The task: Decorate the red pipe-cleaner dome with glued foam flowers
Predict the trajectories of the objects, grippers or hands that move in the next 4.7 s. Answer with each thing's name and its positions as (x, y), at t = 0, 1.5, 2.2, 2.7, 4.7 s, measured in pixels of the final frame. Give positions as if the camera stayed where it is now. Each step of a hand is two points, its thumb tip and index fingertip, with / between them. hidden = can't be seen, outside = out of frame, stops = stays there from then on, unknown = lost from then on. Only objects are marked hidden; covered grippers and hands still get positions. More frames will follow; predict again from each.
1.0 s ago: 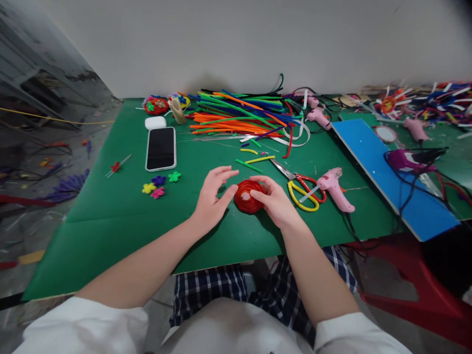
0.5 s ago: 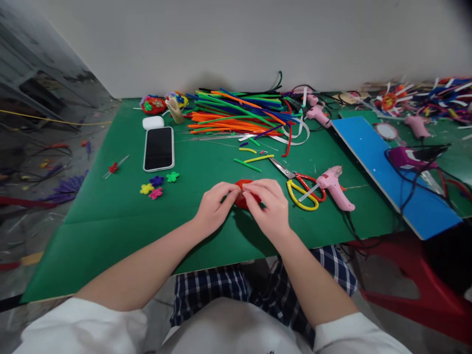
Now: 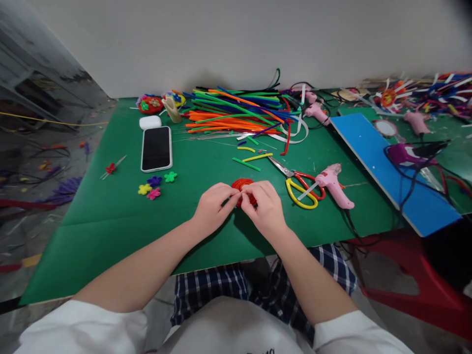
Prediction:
red pipe-cleaner dome: (242, 190) (251, 195) (248, 186) (244, 191) (222, 183)
pink hot glue gun: (333, 183) (333, 183) (333, 183) (333, 183) (282, 228)
pink flower: (153, 194) (153, 194) (153, 194) (153, 194) (226, 183)
left hand: (239, 196)/(242, 200) (252, 210)/(254, 180) (245, 196)/(243, 172) (232, 186)/(232, 170) (223, 186)/(222, 189)
right hand: (246, 196)/(240, 197) (277, 174)/(277, 173) (255, 190)/(253, 171) (256, 185)/(255, 180) (264, 233)/(264, 231)

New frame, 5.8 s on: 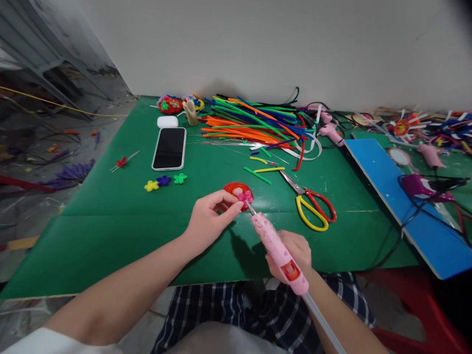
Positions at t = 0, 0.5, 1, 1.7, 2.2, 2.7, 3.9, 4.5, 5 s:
right hand: (269, 252)/(270, 252) (268, 253)/(269, 251) (267, 251)/(271, 252) (268, 252)/(273, 254) (268, 250)/(274, 255) (268, 251)/(275, 257) (268, 250)/(278, 260) (270, 250)/(278, 260) unknown

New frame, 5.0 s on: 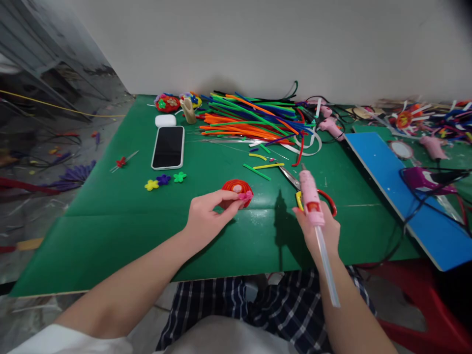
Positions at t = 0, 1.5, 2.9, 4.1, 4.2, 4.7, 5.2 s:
pink flower: (246, 197) (245, 196) (244, 198) (239, 204) stops
left hand: (239, 202)/(241, 201) (241, 199)/(241, 195) (241, 201)/(241, 196) (228, 187)/(235, 176) (228, 188)/(237, 176) (229, 194)/(242, 179) (237, 203)/(246, 181)

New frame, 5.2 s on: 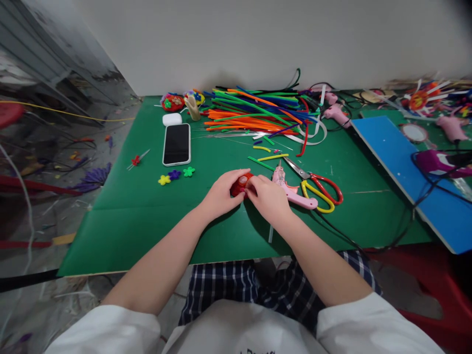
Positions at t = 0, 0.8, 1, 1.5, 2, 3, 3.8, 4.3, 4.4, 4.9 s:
pink hot glue gun: (287, 188) (283, 190) (284, 190) (282, 189) (309, 161) (340, 156) (331, 157) stops
left hand: (243, 193)/(251, 171) (245, 192)/(251, 171) (246, 191)/(251, 172) (246, 191)/(250, 172) (247, 191)/(248, 173) (260, 189)/(252, 162) (244, 197)/(251, 165) (248, 196)/(240, 159) (245, 195)/(242, 157) (207, 166)/(207, 147)
right hand: (249, 189)/(249, 189) (291, 179)/(290, 180) (294, 179)/(293, 181) (282, 201)/(288, 194) (306, 174)/(299, 164) (334, 155)/(318, 158) (323, 154)/(309, 160) (319, 155)/(307, 160) (319, 155)/(307, 160) (328, 154)/(307, 156)

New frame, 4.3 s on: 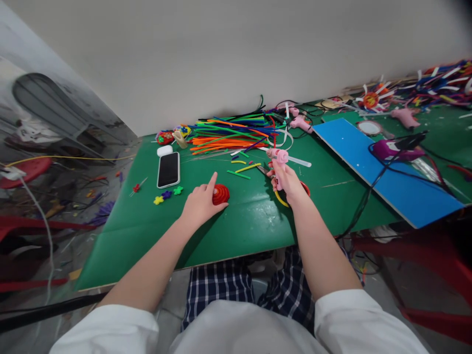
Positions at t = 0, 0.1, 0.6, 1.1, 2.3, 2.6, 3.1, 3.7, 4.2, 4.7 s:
pink hot glue gun: (279, 162) (279, 162) (276, 161) (267, 163) (252, 170) (253, 169) (254, 168) (253, 174) (254, 178) (257, 187)
green flower: (177, 190) (177, 190) (179, 189) (182, 188) (210, 180) (209, 178) (208, 180) (203, 178) stops
left hand: (227, 204)/(216, 173) (224, 203)/(218, 172) (189, 184)/(190, 168) (183, 191)/(180, 190) (211, 182)/(210, 181) (212, 181)/(213, 177) (212, 181)/(211, 180) (211, 179)/(211, 177) (208, 177)/(209, 174) (208, 177)/(207, 174)
right hand: (274, 160)/(270, 166) (273, 161)/(270, 166) (275, 159)/(266, 163) (267, 164)/(258, 167) (255, 173)/(243, 179) (255, 171)/(244, 177) (257, 169)/(246, 176) (250, 177)/(246, 185) (248, 183)/(251, 192) (252, 195)/(255, 200)

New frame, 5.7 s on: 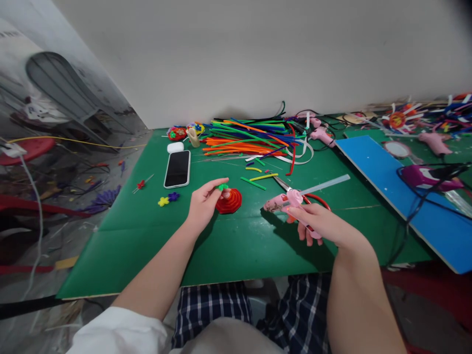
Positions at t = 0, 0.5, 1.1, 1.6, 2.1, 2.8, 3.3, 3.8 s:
pink hot glue gun: (292, 205) (301, 187) (273, 197) (265, 203) stops
left hand: (221, 189)/(227, 180) (229, 190)/(229, 176) (226, 186)/(224, 185) (227, 187)/(225, 187) stops
right hand: (287, 208)/(288, 222) (295, 194)/(298, 207) (264, 209)/(262, 209) (257, 214)/(261, 218) (257, 214)/(261, 219) (257, 214)/(262, 221) (257, 214)/(263, 221) (257, 214)/(261, 218)

